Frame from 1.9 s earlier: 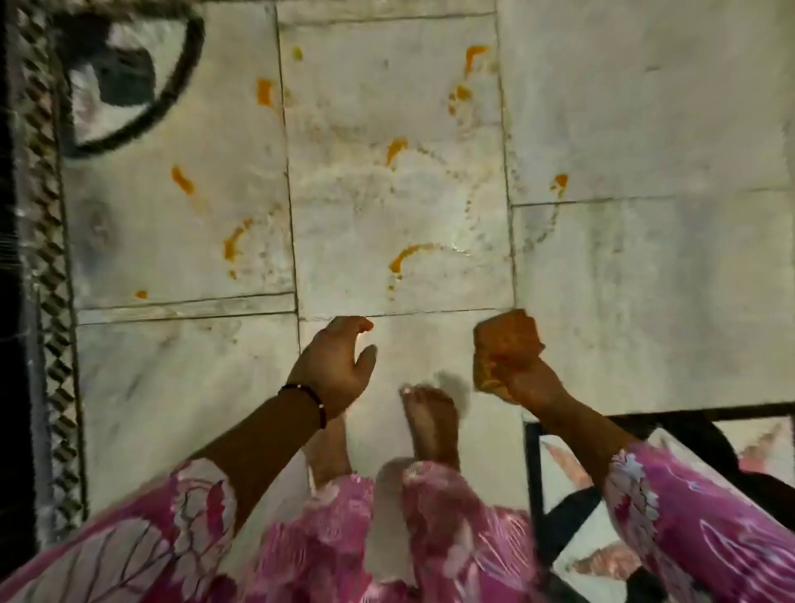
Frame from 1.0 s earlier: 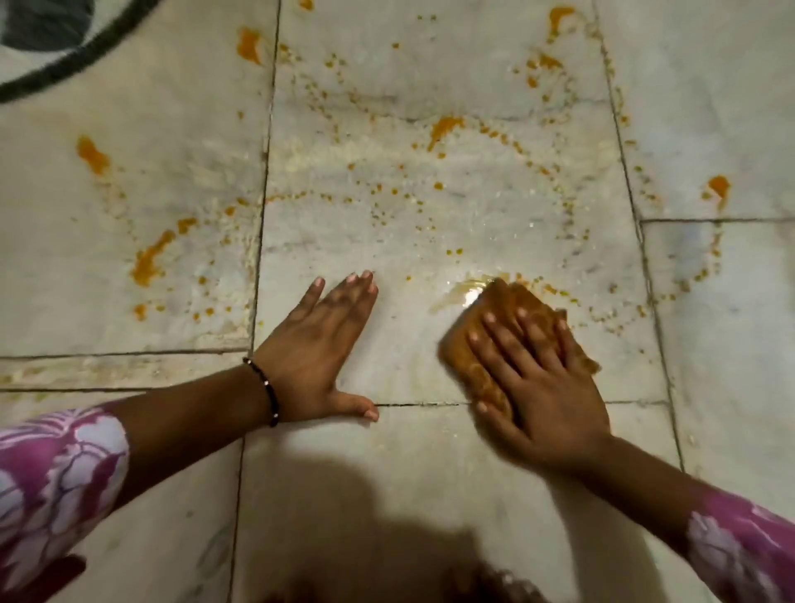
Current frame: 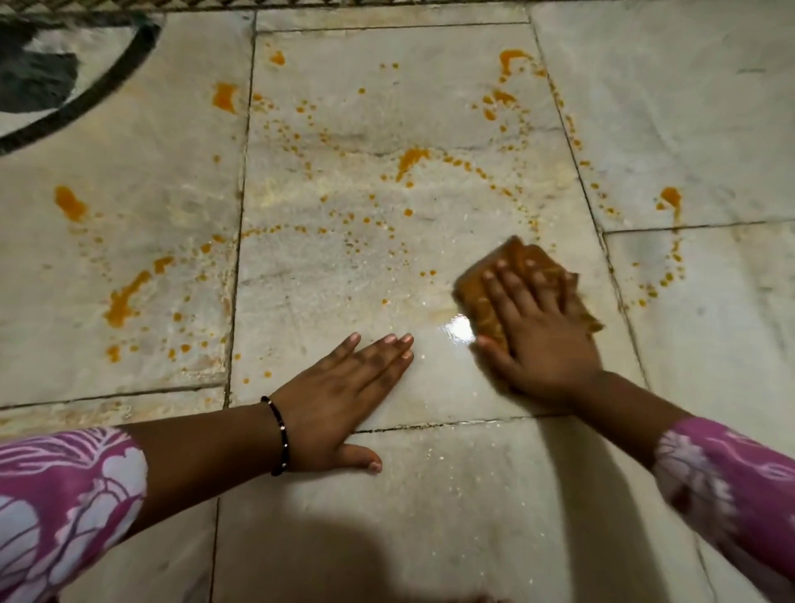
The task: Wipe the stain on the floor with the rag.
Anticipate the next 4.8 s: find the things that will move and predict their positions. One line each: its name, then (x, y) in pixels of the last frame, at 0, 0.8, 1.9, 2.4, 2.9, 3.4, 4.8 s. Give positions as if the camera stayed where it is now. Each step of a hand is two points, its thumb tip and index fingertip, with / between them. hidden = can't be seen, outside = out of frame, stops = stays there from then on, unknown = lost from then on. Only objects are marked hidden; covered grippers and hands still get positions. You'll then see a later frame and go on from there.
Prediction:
orange-brown rag: (522, 305) (502, 387) (472, 316) (550, 309) (631, 360) (693, 388) (633, 241)
left hand: (394, 459)/(406, 347) (389, 451)/(402, 360) (384, 443)/(402, 358) (383, 447)/(400, 359) (412, 433)/(426, 350) (502, 380)/(467, 316) (499, 377)/(466, 313)
right hand: (478, 331)/(492, 273) (478, 441)/(463, 375) (433, 341)/(424, 287) (501, 313)/(514, 260) (588, 357)/(601, 306) (654, 381)/(669, 333) (594, 235)/(606, 192)

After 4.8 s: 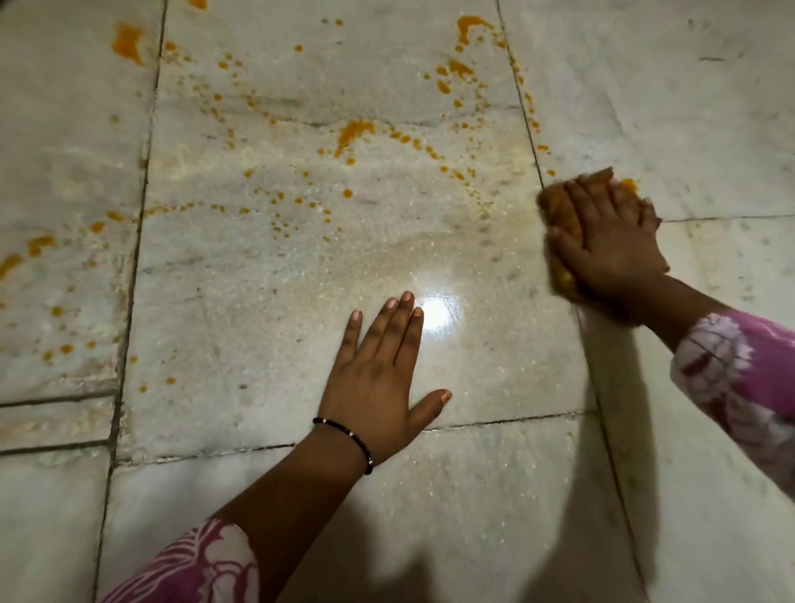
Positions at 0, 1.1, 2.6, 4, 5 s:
orange-brown rag: (594, 236) (604, 279) (409, 322) (226, 323) (120, 383)
left hand: (445, 384)/(413, 311) (449, 381)/(419, 310) (276, 467)/(286, 382) outside/(77, 496) outside/(28, 491)
right hand: (554, 229)/(569, 182) (577, 280)/(571, 229) (357, 350)/(359, 284) (178, 355)/(184, 284) (57, 416)/(63, 357)

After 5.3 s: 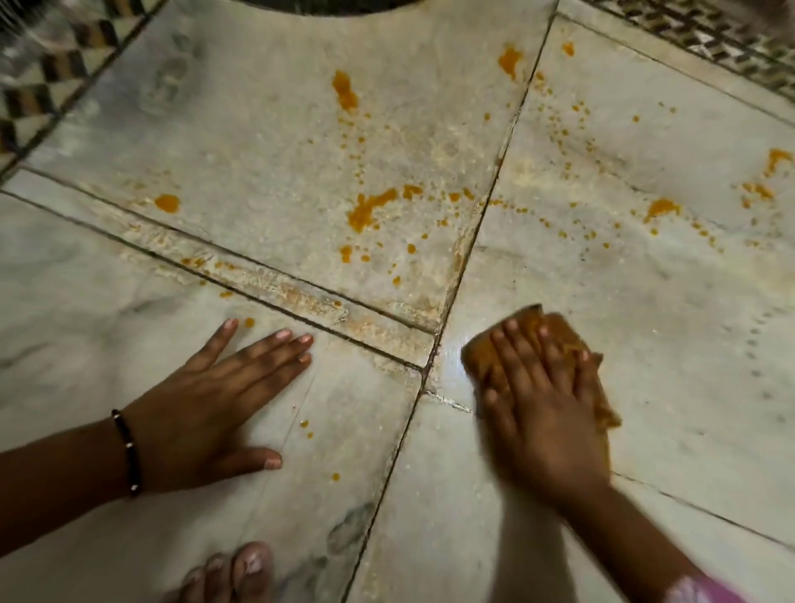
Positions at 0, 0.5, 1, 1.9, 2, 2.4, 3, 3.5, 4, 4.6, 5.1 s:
orange-brown rag: (537, 379) (508, 342) (400, 328) (445, 435) (369, 437) (415, 269) (340, 283) (307, 385) (400, 363) (379, 328) (328, 240)
left hand: (292, 454)/(306, 354) (237, 464)/(217, 345) (237, 460)/(205, 339) (235, 460)/(213, 346) (234, 459)/(210, 349) (233, 455)/(173, 329) (233, 455)/(182, 340) (233, 451)/(181, 344) (232, 454)/(178, 342) (192, 398)/(132, 311) (181, 387)/(115, 303)
right hand: (487, 388)/(491, 335) (461, 353)/(466, 297) (352, 347)/(349, 295) (379, 459)/(388, 394) (304, 484)/(304, 411) (371, 279)/(374, 231) (289, 299)/(289, 248) (234, 411)/(247, 350) (336, 368)/(362, 312) (323, 349)/(324, 294) (276, 244)/(268, 199)

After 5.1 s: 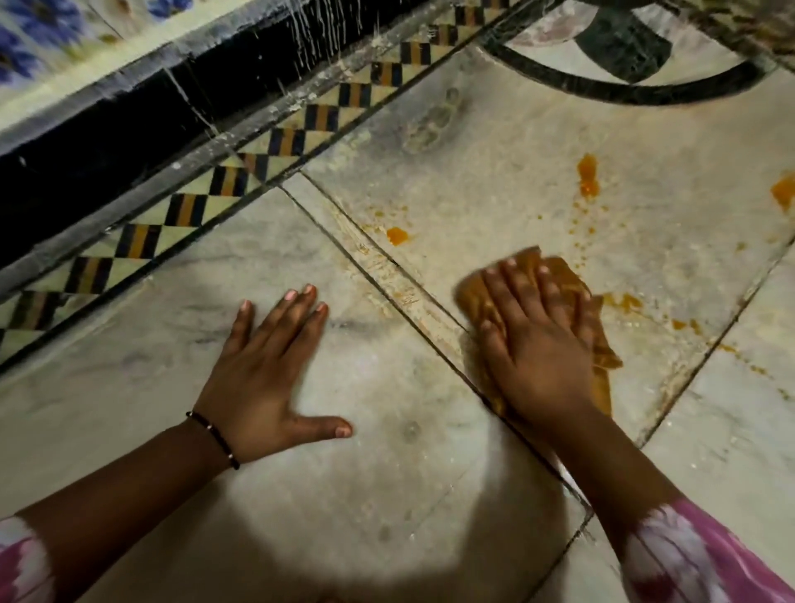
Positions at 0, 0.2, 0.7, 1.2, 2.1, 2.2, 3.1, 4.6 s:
orange-brown rag: (538, 332) (467, 384) (523, 337) (467, 216) (569, 517) (514, 481) (651, 349) (727, 483)
left hand: (358, 420)/(323, 311) (358, 418)/(319, 308) (358, 421)/(314, 306) (358, 422)/(307, 298) (409, 401)/(372, 303) (461, 404)/(442, 315) (460, 396)/(450, 319) (460, 400)/(448, 326)
right hand: (487, 318)/(488, 267) (402, 390)/(403, 336) (463, 347)/(460, 295) (413, 207)/(417, 168) (495, 492)/(518, 433) (437, 468)/(450, 408) (604, 325)/(623, 279) (678, 440)/(725, 403)

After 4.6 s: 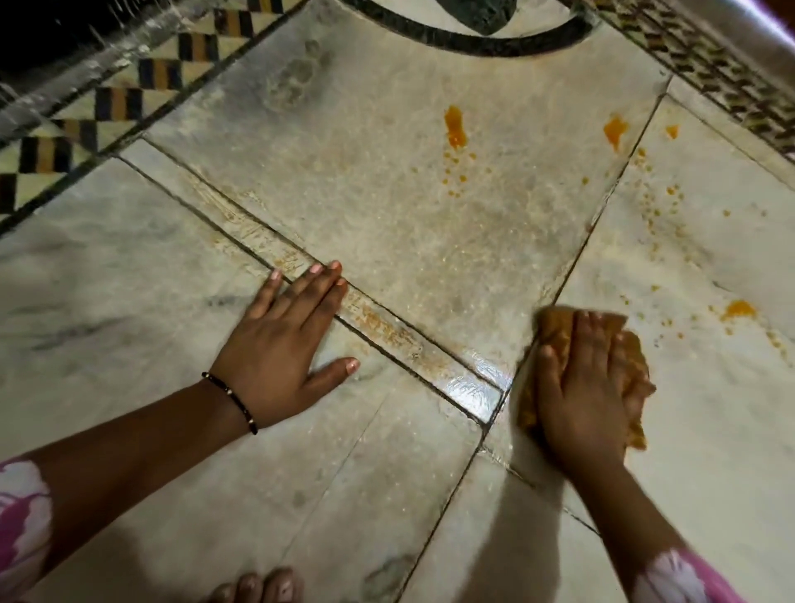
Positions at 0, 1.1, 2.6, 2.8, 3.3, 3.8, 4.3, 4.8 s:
orange-brown rag: (586, 375) (577, 319) (727, 414) (653, 402) (739, 449) (769, 421) (736, 394) (733, 428)
left hand: (356, 353)/(338, 284) (362, 361)/(352, 275) (584, 388)/(535, 301) (588, 380)/(535, 303) (579, 373)/(539, 299) (573, 374)/(535, 301) (577, 376)/(541, 300) (744, 408)/(721, 325)
right hand: (547, 349)/(582, 311) (535, 287)/(545, 245) (677, 431)/(655, 374) (618, 443)/(582, 384) (688, 467)/(656, 412) (734, 413)/(716, 361) (705, 387)/(689, 325) (697, 423)/(689, 367)

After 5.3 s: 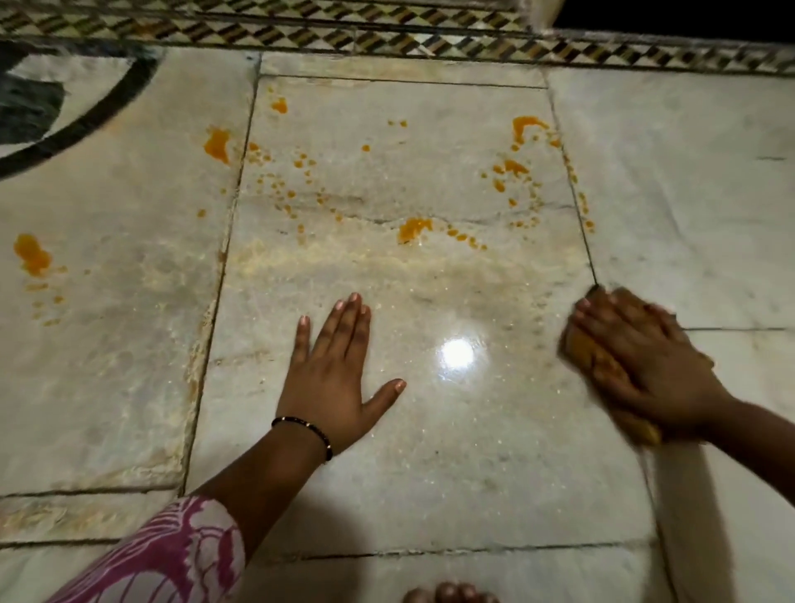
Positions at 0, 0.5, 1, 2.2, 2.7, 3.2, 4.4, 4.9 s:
orange-brown rag: (631, 361) (543, 359) (478, 261) (468, 229) (509, 264) (491, 287) (436, 271) (468, 243)
right hand: (591, 362)/(574, 309) (506, 373)/(489, 313) (432, 262)/(434, 216) (420, 234)/(417, 191) (472, 283)/(453, 235) (451, 334)/(422, 283) (385, 312)/(368, 265) (409, 241)/(419, 198)

